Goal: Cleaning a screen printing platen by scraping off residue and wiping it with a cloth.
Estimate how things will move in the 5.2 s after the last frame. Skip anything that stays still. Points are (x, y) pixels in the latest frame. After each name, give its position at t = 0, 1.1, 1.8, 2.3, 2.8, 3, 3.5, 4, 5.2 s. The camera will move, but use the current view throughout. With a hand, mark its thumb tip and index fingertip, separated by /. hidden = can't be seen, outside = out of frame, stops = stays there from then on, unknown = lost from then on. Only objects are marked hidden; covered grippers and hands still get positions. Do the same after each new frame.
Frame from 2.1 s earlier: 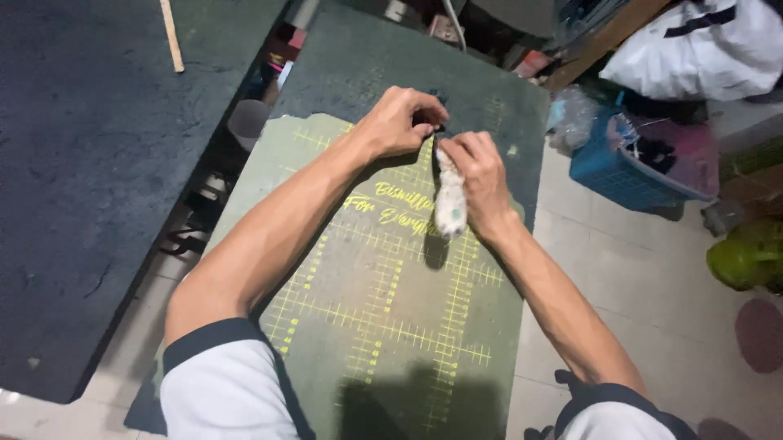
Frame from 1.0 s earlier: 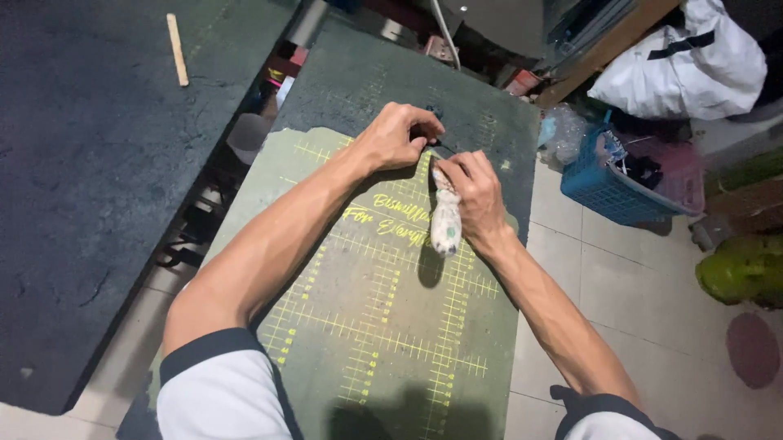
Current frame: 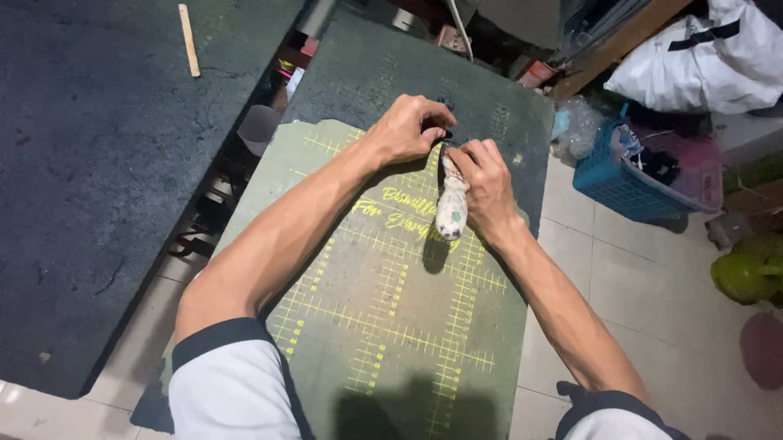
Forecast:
putty knife with white handle: (451, 197) (450, 198) (462, 197) (519, 193) (450, 206) (449, 214) (441, 210) (439, 207) (445, 200)
left hand: (442, 133)/(452, 127) (442, 129)/(452, 129) (435, 110)/(445, 109) (454, 5)/outside (421, 166)/(421, 164) (420, 164)/(421, 163) (423, 160)/(422, 163) (425, 159)/(427, 164) (425, 153)/(423, 158)
right hand: (448, 162)/(447, 157) (446, 157)/(444, 151) (445, 162)/(443, 148) (475, 150)/(473, 127) (444, 174)/(438, 159) (442, 173)/(436, 160) (445, 171)/(438, 161) (442, 173)/(439, 163) (442, 164)/(438, 157)

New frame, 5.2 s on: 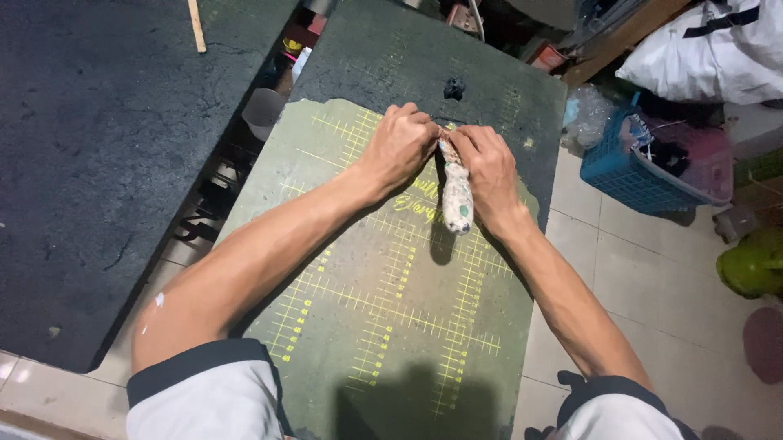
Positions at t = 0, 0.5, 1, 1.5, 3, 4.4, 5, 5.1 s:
putty knife with white handle: (455, 183) (453, 181) (452, 173) (453, 177) (451, 172) (445, 169) (473, 177) (483, 179)
left hand: (435, 135)/(433, 141) (436, 135)/(431, 142) (434, 121)/(427, 130) (434, 133)/(432, 137) (434, 133)/(435, 138) (430, 122)/(443, 120) (423, 125)/(434, 113) (416, 118)/(426, 107)
right hand: (454, 146)/(449, 139) (453, 144)/(449, 137) (444, 141)/(452, 129) (447, 144)/(448, 136) (447, 149)/(455, 137) (458, 136)/(458, 130) (455, 137)/(459, 126) (462, 135)/(463, 117)

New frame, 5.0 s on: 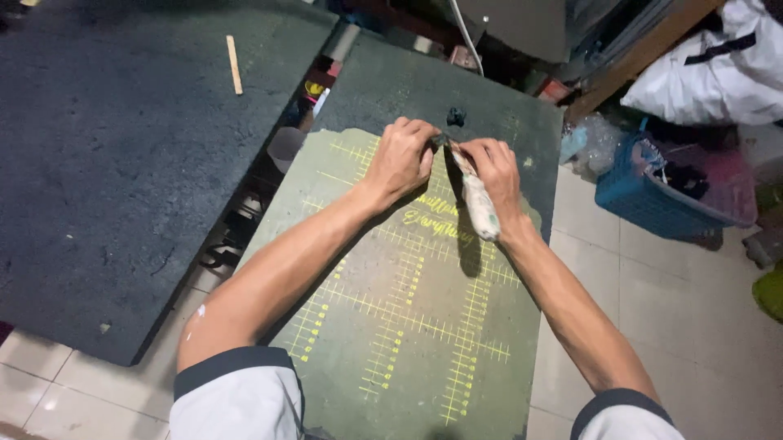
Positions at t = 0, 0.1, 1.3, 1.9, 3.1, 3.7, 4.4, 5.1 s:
putty knife with white handle: (475, 193) (483, 194) (462, 195) (455, 195) (453, 187) (450, 189) (462, 180) (473, 172)
left hand: (428, 150)/(438, 139) (422, 144)/(430, 135) (418, 138)/(421, 138) (420, 137)/(421, 142) (418, 137)/(416, 141) (421, 132)/(420, 137) (414, 120)/(420, 121) (408, 116)/(417, 114)
right hand: (456, 158)/(459, 148) (462, 156)/(462, 140) (436, 168)/(433, 156) (427, 167)/(428, 153) (430, 168)/(421, 154) (424, 168)/(419, 153) (426, 150)/(418, 146) (433, 150)/(424, 149)

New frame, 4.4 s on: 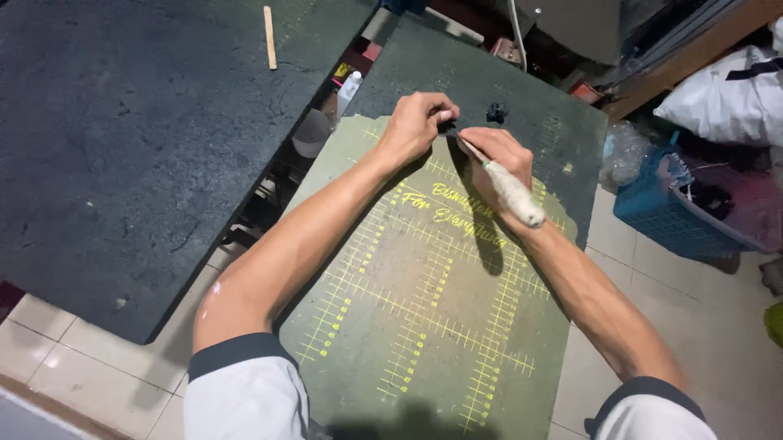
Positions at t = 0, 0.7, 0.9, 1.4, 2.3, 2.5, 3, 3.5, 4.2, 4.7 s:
putty knife with white handle: (500, 181) (513, 173) (510, 191) (507, 184) (505, 189) (523, 181) (506, 188) (504, 182) (571, 167) (574, 167)
left hand: (453, 112)/(460, 114) (449, 107)/(458, 106) (452, 126)/(459, 120) (446, 130)/(449, 136) (452, 128)/(450, 139) (458, 135)/(452, 136) (445, 129)/(452, 136) (449, 125)/(457, 124) (456, 120)/(455, 132) (459, 122)/(455, 118)
right hand: (465, 146)/(457, 141) (473, 146)/(465, 145) (478, 173)/(471, 154) (479, 158)/(473, 148) (479, 161)/(472, 145) (484, 147)/(480, 142) (479, 162)/(471, 146) (474, 155)/(468, 143) (511, 129)/(511, 127) (515, 129)/(515, 127)

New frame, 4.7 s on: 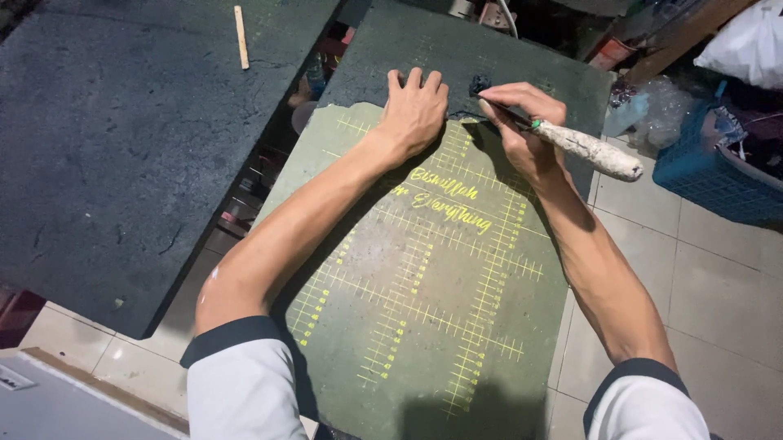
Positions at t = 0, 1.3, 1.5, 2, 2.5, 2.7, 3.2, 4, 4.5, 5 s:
putty knife with white handle: (557, 136) (559, 136) (560, 138) (562, 138) (441, 224) (443, 220) stops
thin dark strip of residue: hidden (451, 113) (453, 120) (454, 122) (456, 120) (454, 120) (456, 120) (455, 119) (429, 69) (430, 69)
left hand: (438, 99)/(437, 96) (437, 113)/(436, 103) (432, 109)/(429, 117) (432, 116)/(431, 113) (436, 108)/(430, 98) (436, 106)/(427, 97) (410, 100)/(421, 113) (418, 104)/(408, 110) (424, 61)/(422, 63) (449, 85)/(439, 56)
right hand: (481, 101)/(481, 99) (480, 101)/(478, 98) (479, 101)/(479, 99) (481, 100)/(482, 99) (442, 191)/(416, 158) (472, 191)/(417, 157) (482, 125)/(496, 133) (498, 126)/(497, 145) (441, 62)/(435, 62) (435, 78)/(436, 73)

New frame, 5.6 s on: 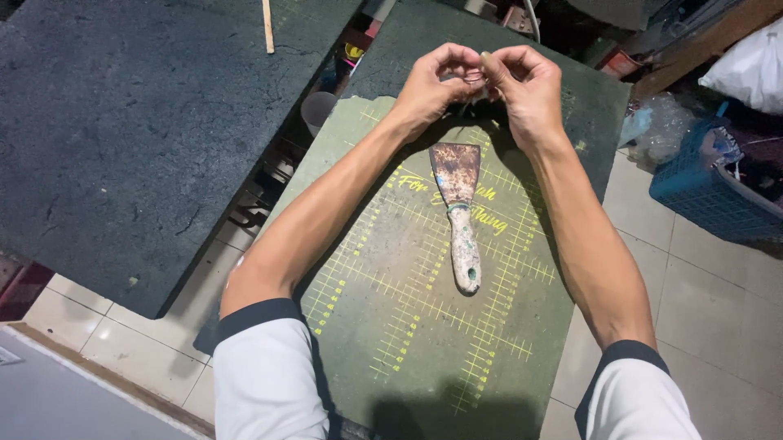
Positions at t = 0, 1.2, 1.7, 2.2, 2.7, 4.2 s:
putty knife with white handle: (460, 215) (460, 215) (460, 215) (460, 215) (460, 215) (432, 169)
black lump of residue: (505, 88) (505, 88) (508, 87) (485, 70) (487, 73) (480, 72)
left hand: (476, 86)/(477, 64) (437, 49)/(432, 34) (402, 28)/(398, 12) unknown
right hand: (483, 58)/(487, 65) (512, 74)/(515, 80) (491, 79)/(508, 72) (480, 68)/(484, 67) (498, 57)/(498, 72) (426, 150)/(432, 124)

